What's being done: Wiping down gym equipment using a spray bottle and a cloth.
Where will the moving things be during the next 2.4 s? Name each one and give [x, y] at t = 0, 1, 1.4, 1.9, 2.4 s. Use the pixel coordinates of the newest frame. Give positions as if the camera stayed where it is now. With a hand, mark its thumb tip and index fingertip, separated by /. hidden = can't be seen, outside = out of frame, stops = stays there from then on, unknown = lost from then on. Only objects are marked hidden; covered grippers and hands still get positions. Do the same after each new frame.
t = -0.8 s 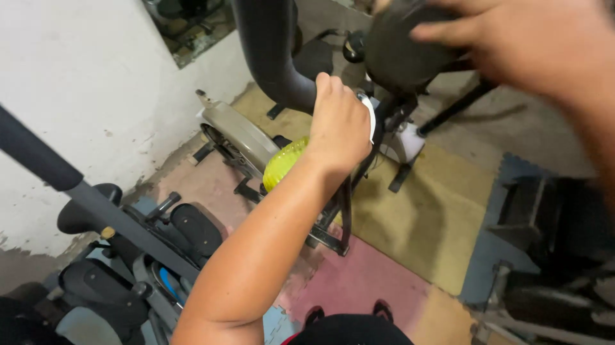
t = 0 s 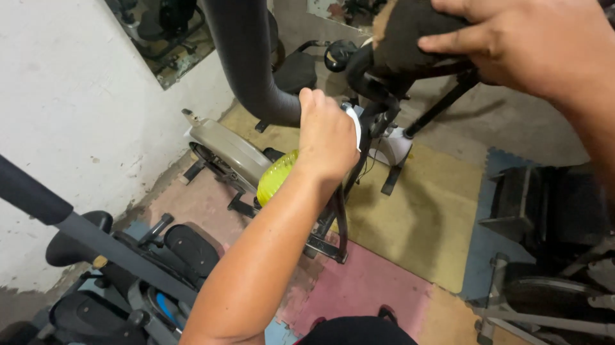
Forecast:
yellow spray bottle with white trigger: [284, 172] [290, 176] [296, 172] [432, 135] [418, 141]
dark brown cleaning cloth: [415, 36] [342, 61] [477, 13] outside outside
left hand: [349, 139]/[338, 131] [352, 140]/[338, 123] [354, 147]/[340, 129] [477, 80]/[483, 49] [446, 89]/[453, 62]
right hand: [466, 58]/[420, 45] [367, 92]/[352, 89] [557, 21]/[539, 9] [565, 14]/outside outside

